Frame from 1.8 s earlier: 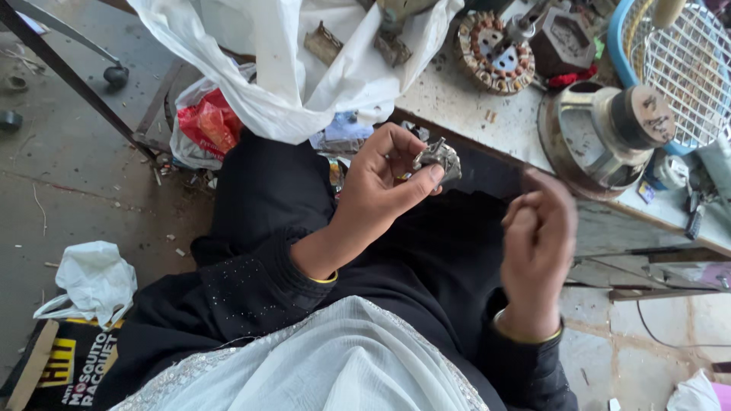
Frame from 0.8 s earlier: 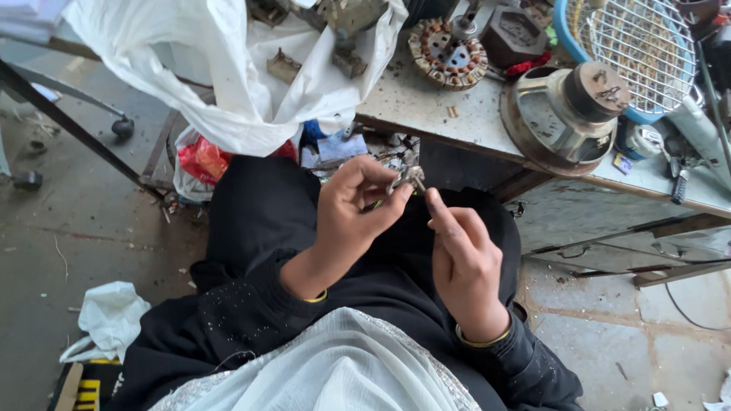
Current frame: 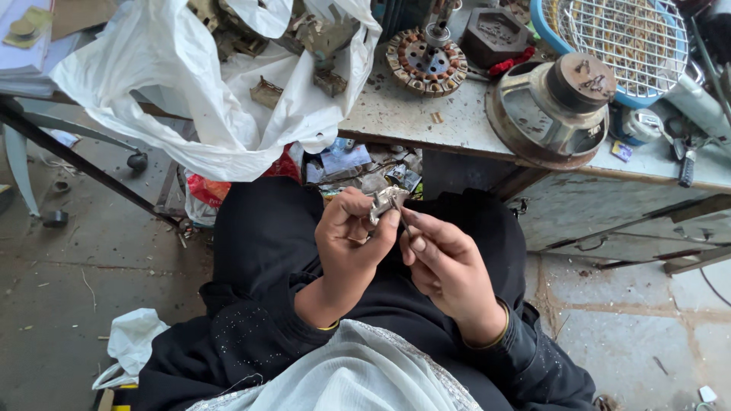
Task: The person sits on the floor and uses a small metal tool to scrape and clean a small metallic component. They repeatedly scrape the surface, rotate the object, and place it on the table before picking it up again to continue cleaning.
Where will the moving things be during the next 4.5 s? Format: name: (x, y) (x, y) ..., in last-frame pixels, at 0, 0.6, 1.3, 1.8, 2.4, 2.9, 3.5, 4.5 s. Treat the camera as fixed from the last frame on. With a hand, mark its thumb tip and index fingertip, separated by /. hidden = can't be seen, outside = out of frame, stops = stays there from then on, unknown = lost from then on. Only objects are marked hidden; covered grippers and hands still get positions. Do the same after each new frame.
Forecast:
small metal component: (387, 202) (371, 199) (382, 193) (385, 194) (382, 199) stops
left hand: (393, 217)/(378, 214) (377, 210)/(360, 194) (377, 201)/(367, 195) (382, 204)/(370, 202) (382, 210)/(367, 209) (381, 209)/(365, 209) (391, 213)/(374, 213) (384, 212)/(372, 213)
right hand: (420, 243)/(407, 215) (419, 244)/(410, 205) (421, 241)/(404, 207) (424, 242)/(407, 208) (421, 247)/(404, 212) (421, 245)/(405, 212) (438, 238)/(417, 211) (431, 241)/(411, 215)

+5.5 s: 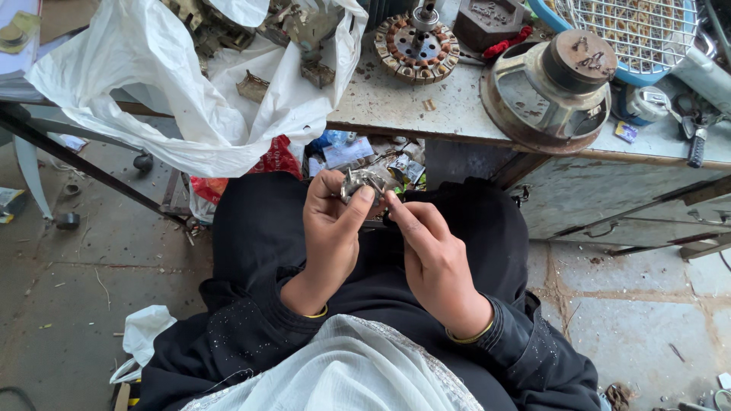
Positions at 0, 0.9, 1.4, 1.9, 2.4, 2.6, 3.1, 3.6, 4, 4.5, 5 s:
small metal component: (367, 183) (365, 206) (368, 208) (374, 206) (371, 204) (380, 204) (398, 211) (397, 206) (401, 237) (406, 255) (396, 262)
thin metal scraping tool: (385, 194) (389, 198) (396, 190) (393, 212) (393, 221) (418, 199) (404, 190) (420, 204) (426, 232) (432, 244) (403, 260)
left hand: (365, 191)/(354, 189) (380, 201)/(363, 207) (381, 201)/(365, 208) (379, 216)/(359, 219) (369, 216)/(360, 207) (382, 215)/(376, 203) (396, 228)/(391, 211) (397, 225)/(384, 215) (392, 239)/(397, 238) (384, 247)/(401, 251) (387, 258)/(406, 249)
right hand: (410, 232)/(388, 193) (412, 229)/(396, 200) (425, 215)/(402, 193) (416, 232)/(402, 212) (416, 228)/(409, 218) (416, 219)/(428, 199) (417, 210)/(415, 200) (407, 232)/(432, 211) (421, 257)/(435, 228) (440, 253)/(437, 236) (416, 274)/(413, 257)

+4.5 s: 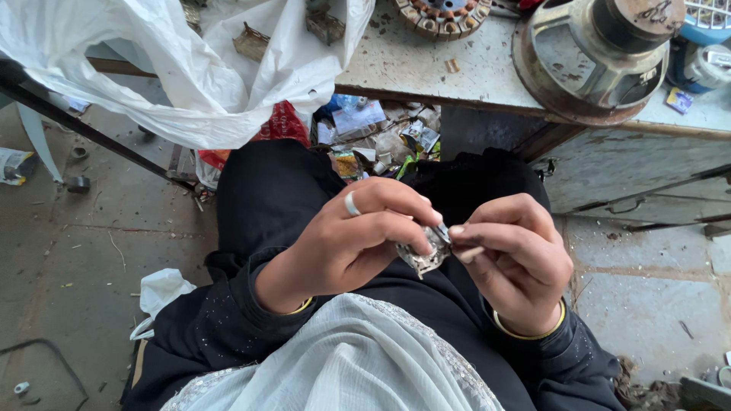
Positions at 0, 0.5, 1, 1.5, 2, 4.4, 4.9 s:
small metal component: (425, 248) (413, 255) (403, 245) (369, 210) (351, 174) hidden hidden
thin metal scraping tool: (467, 253) (417, 273) (397, 272) (450, 152) (458, 74) (478, 65) (478, 65)
left hand: (400, 237)/(420, 246) (403, 250)/(426, 243) (398, 244)/(414, 238) (363, 209)/(375, 200) (341, 170)/(354, 158) unknown
right hand: (462, 245)/(462, 227) (434, 267)/(433, 250) (420, 271)/(424, 251) (472, 184)/(468, 158) (498, 92)/(491, 68) outside outside

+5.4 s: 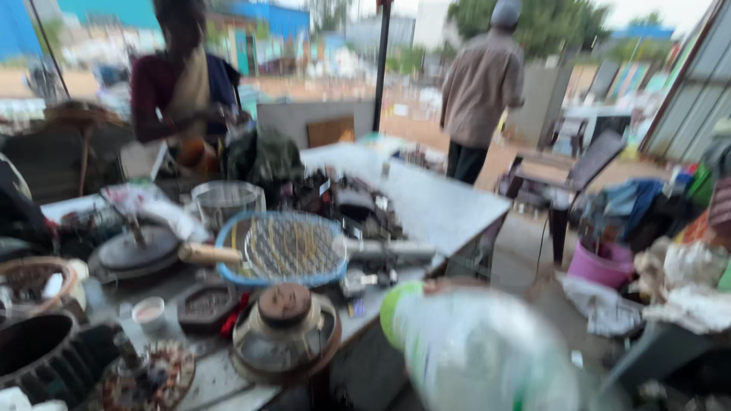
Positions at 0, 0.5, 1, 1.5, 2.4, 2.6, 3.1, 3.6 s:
green and white plastic bottle: (474, 348) (484, 143) (457, 181) hidden hidden hidden hidden hidden
small white cup of tea: (150, 314) (150, 314) (150, 314) (150, 314) (150, 314) (146, 273) (142, 268) (108, 329)
left hand: (110, 383)/(107, 375) outside outside outside outside outside outside outside
right hand: (427, 307)/(481, 239) (459, 166)/(513, 137) (452, 162)/(455, 160) unknown

